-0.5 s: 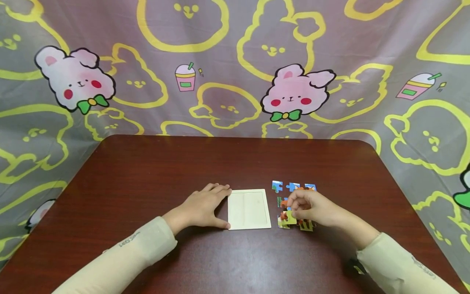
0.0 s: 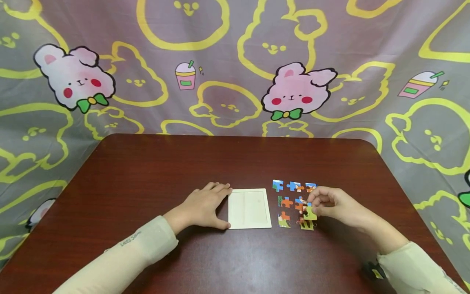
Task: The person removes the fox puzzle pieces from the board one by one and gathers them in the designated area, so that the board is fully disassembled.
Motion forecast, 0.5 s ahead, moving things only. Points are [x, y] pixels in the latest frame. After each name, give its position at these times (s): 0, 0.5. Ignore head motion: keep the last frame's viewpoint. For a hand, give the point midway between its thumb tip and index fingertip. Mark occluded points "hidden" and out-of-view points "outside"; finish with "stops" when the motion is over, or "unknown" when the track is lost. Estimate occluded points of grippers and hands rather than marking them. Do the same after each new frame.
yellow-green jigsaw puzzle piece: [311, 213] [329, 217]
right hand: [311, 208] [329, 211]

